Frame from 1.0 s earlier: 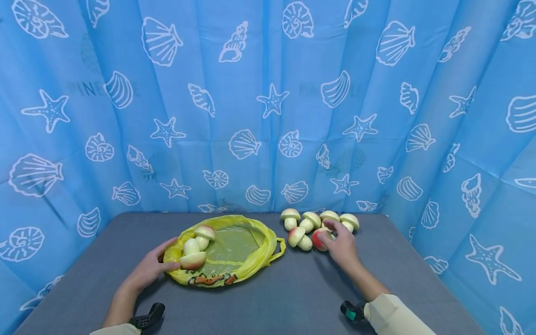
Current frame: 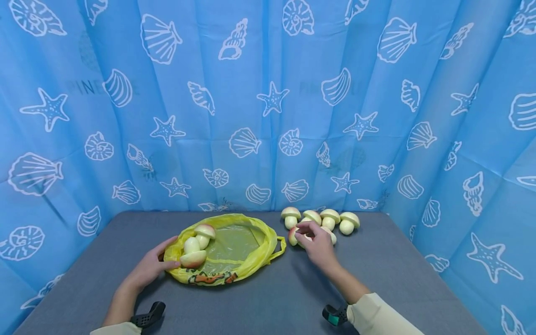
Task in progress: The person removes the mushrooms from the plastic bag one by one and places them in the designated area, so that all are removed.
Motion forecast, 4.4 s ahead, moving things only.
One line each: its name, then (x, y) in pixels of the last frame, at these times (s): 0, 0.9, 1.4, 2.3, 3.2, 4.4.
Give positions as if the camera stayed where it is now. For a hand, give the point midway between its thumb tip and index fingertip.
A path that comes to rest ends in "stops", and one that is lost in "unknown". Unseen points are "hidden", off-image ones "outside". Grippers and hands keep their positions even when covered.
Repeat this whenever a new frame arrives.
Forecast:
right hand: (301, 231) (274, 235) (251, 230) (210, 235) (193, 250) (202, 251)

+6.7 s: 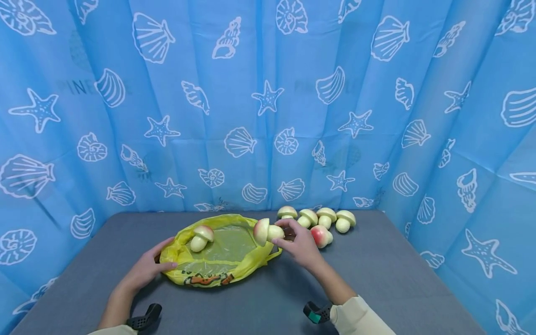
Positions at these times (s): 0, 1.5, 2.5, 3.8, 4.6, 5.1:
cream mushroom with reddish cap: (267, 232) (344, 218) (345, 236) stops
right hand: (280, 232) (357, 221) (358, 237) (358, 240) (365, 233) (361, 212)

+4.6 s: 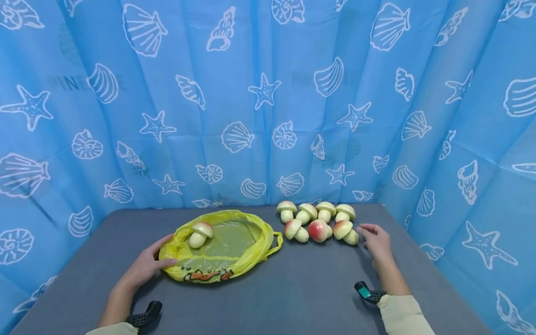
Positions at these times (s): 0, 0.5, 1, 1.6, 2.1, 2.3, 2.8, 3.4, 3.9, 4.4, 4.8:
cream mushroom with reddish cap: (201, 234) (201, 234) (201, 234) (201, 234) (201, 234) (201, 234) (201, 234) (201, 234) (195, 240) (194, 246) (196, 252)
right hand: (365, 227) (361, 206) (328, 197) (291, 196) (262, 202) (251, 206) (223, 218) (207, 229) (203, 239) (199, 244) (200, 253)

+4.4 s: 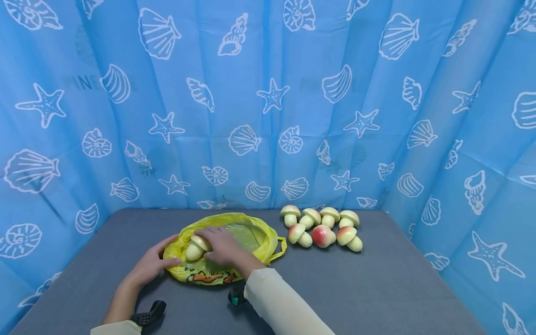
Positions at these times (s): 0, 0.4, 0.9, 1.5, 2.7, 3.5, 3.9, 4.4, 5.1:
cream mushroom with reddish cap: (198, 247) (200, 253) (201, 255) (203, 251) (229, 226) (283, 212) (315, 214) (343, 221) (372, 223)
right hand: (203, 245) (204, 254) (203, 255) (202, 250) (228, 224) (283, 209) (316, 210) (346, 216) (375, 218)

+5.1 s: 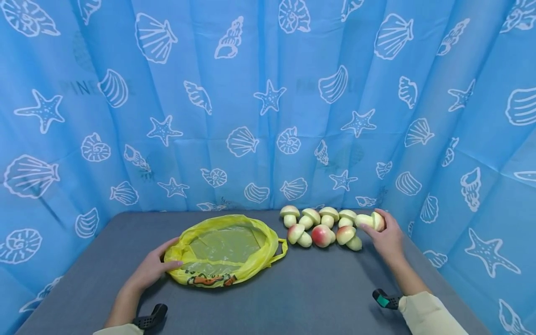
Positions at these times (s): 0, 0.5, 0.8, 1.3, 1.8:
cream mushroom with reddish cap: (371, 221) (379, 228) (372, 238) stops
right hand: (373, 217) (383, 224) (381, 227) (376, 227) (376, 226)

